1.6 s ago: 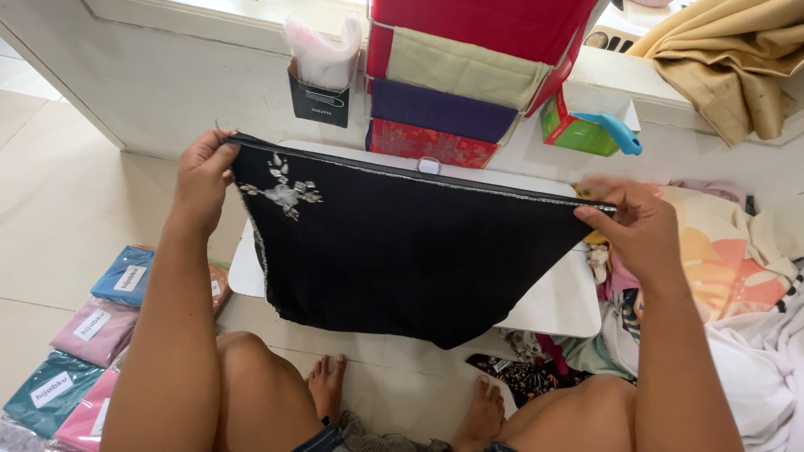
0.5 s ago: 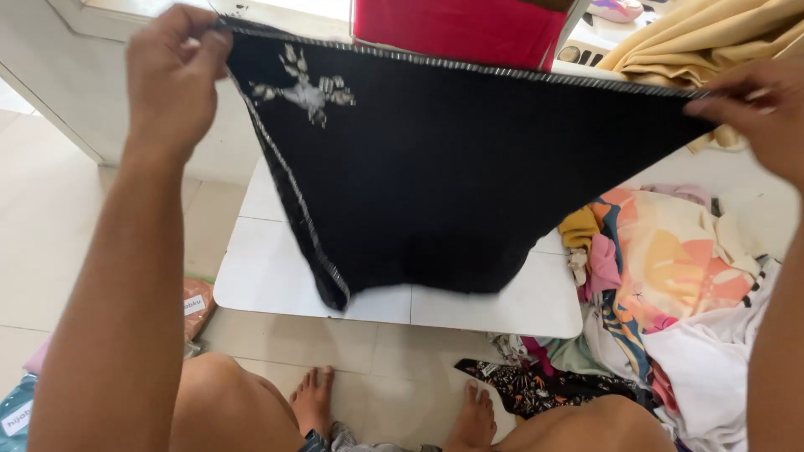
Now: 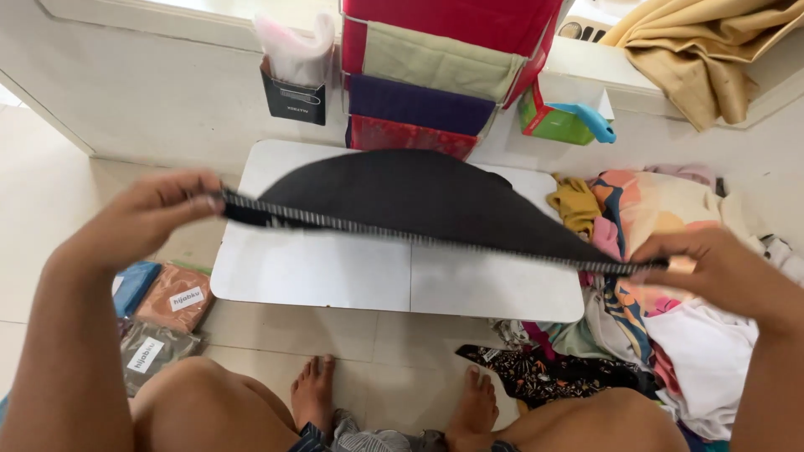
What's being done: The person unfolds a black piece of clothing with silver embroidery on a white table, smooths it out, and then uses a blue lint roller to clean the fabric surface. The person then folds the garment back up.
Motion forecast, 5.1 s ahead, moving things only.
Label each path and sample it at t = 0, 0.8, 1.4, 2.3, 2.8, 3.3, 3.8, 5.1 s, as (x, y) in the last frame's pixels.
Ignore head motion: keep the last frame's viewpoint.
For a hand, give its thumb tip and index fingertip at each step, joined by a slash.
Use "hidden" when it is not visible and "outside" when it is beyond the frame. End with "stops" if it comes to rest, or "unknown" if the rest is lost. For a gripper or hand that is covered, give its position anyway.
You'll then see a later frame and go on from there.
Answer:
black cloth with silver embroidery: (415, 201) (405, 269) (406, 275) (400, 251) (399, 275) (404, 266) (399, 260) (428, 203)
left hand: (218, 206)/(230, 214) (305, 230)/(303, 225) (316, 215)/(318, 211) (290, 207)/(289, 201) (231, 247)/(232, 255) (255, 238)/(252, 248) (295, 199)/(293, 193) (243, 153)/(248, 146)
right hand: (634, 285)/(631, 278) (527, 280)/(526, 274) (522, 266)/(522, 259) (505, 225)/(506, 218) (581, 334)/(582, 324) (561, 292)/(563, 288) (525, 245)/(525, 237) (611, 204)/(621, 195)

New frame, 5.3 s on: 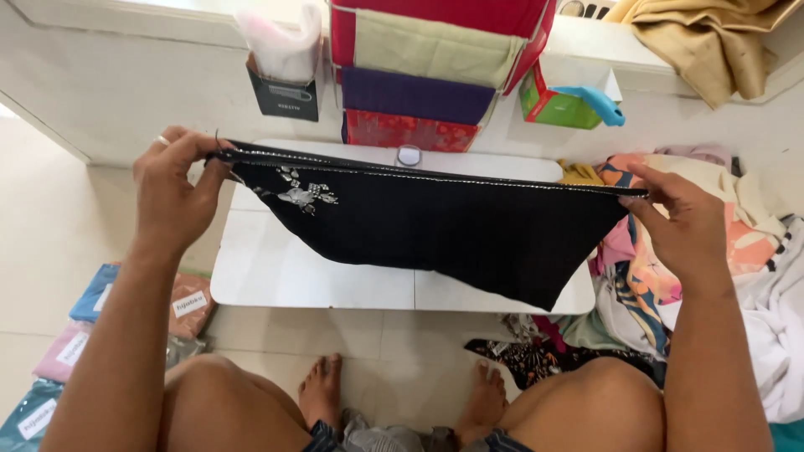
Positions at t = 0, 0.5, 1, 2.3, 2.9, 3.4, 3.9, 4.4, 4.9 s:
black cloth with silver embroidery: (433, 223) (406, 264) (408, 242) (408, 240) (410, 238) (412, 243) (411, 246) (405, 247) (414, 249)
left hand: (223, 157)/(229, 146) (214, 223)/(214, 232) (260, 178)/(264, 173) (303, 180)/(290, 151) (315, 272)/(306, 263) (339, 214)/(343, 201) (364, 186)/(366, 175) (483, 211)/(493, 168) (429, 209)/(431, 189)
right hand: (624, 197)/(626, 171) (595, 262)/(595, 257) (561, 198)/(561, 190) (528, 212)/(550, 183) (510, 296)/(520, 265) (518, 224)/(534, 217) (515, 185)/(520, 182) (495, 197)/(495, 187) (558, 180)/(560, 177)

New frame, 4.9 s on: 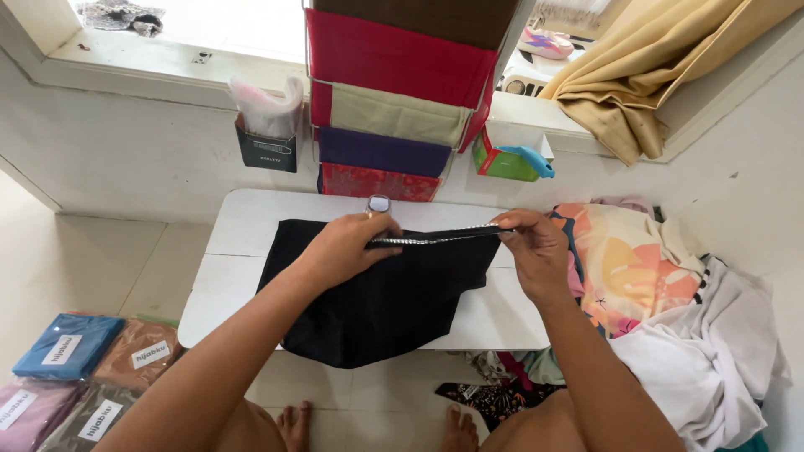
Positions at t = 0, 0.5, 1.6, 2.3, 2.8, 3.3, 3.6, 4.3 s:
black cloth with silver embroidery: (383, 291) (397, 273) (421, 262) (391, 330) (391, 330) (404, 304) stops
left hand: (395, 254)/(397, 237) (314, 245)/(289, 242) (262, 211)/(257, 196) (244, 402)/(256, 387) (254, 319)/(256, 316) (261, 254)/(258, 226) (262, 250)/(256, 216) (260, 245)/(263, 239)
right hand: (502, 228)/(503, 225) (611, 196)/(614, 193) (608, 210)/(614, 207) (564, 353)/(558, 359) (558, 295)/(553, 293) (549, 289)/(550, 280) (558, 289)/(559, 266) (564, 283)/(568, 269)

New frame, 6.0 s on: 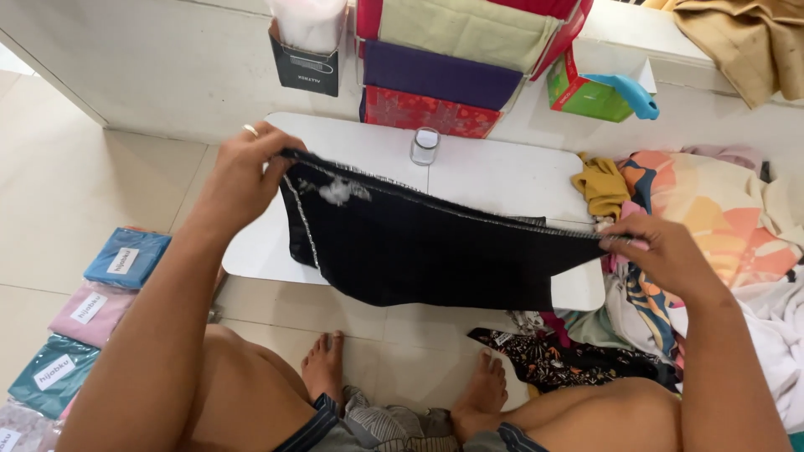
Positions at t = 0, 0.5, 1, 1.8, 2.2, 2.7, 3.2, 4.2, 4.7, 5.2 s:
black cloth with silver embroidery: (427, 247) (446, 239) (472, 228) (492, 72) (435, 187) (419, 282) (410, 255) (417, 247) (427, 208) (427, 219)

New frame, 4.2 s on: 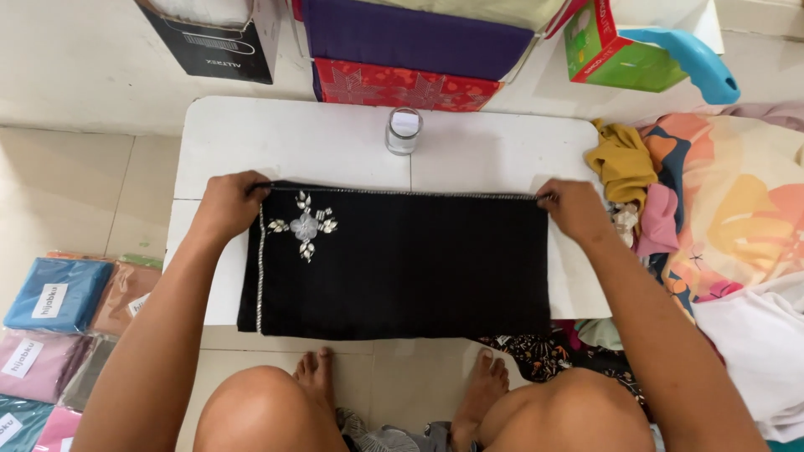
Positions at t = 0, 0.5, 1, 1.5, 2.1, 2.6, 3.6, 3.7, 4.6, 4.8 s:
black cloth with silver embroidery: (400, 261) (410, 225) (410, 225) (405, 234) (409, 231) (406, 229) (406, 240) (405, 234) (410, 247) (410, 247)
blue lint roller: (688, 55) (688, 55) (688, 55) (688, 55) (688, 55) (688, 55) (688, 55) (688, 55) (725, 16) (543, 228)
left hand: (263, 192)/(268, 184) (299, 210)/(279, 199) (281, 295)/(274, 292) (288, 276)/(284, 259) (301, 272)/(304, 232) (329, 221)/(306, 171) (330, 304)/(313, 233) (329, 305)/(313, 234) (444, 249)/(438, 202) (433, 271)/(423, 219)
right hand: (544, 201)/(539, 195) (516, 198)/(529, 171) (544, 258)/(558, 244) (496, 246)/(513, 208) (549, 168)/(562, 158) (473, 218)/(494, 175) (481, 283)/(496, 223) (482, 285)/(498, 227) (682, 105)/(732, 38) (576, 248)/(575, 214)

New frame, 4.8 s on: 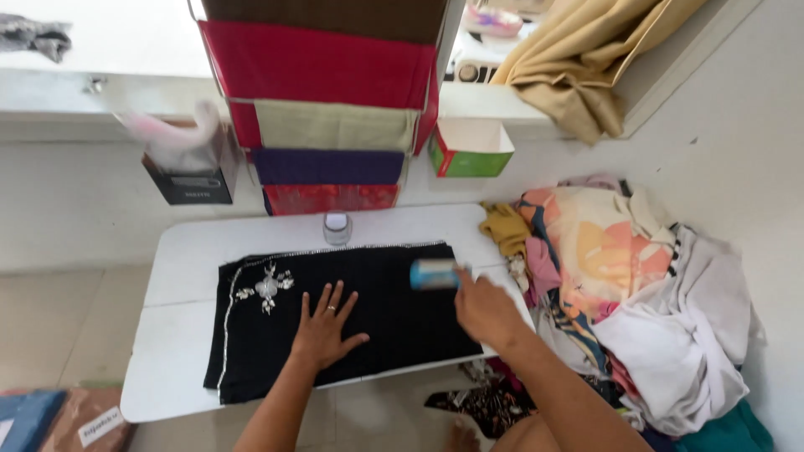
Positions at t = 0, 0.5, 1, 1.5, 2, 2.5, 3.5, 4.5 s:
blue lint roller: (437, 276) (433, 248) (429, 255) (432, 259) (443, 302) (375, 329) (406, 303) (393, 281)
left hand: (369, 333)/(356, 292) (371, 336)/(356, 295) (369, 334)/(354, 294) (342, 328)/(339, 290) (262, 359)/(267, 343) (242, 378)/(240, 357) (230, 367)/(235, 344) (243, 354)/(244, 338)
right hand: (462, 286)/(459, 263) (447, 267)/(448, 251) (445, 275)/(445, 259) (449, 285)/(448, 265) (455, 323)/(458, 308) (418, 328)/(395, 316) (443, 298)/(418, 289) (427, 278)/(404, 269)

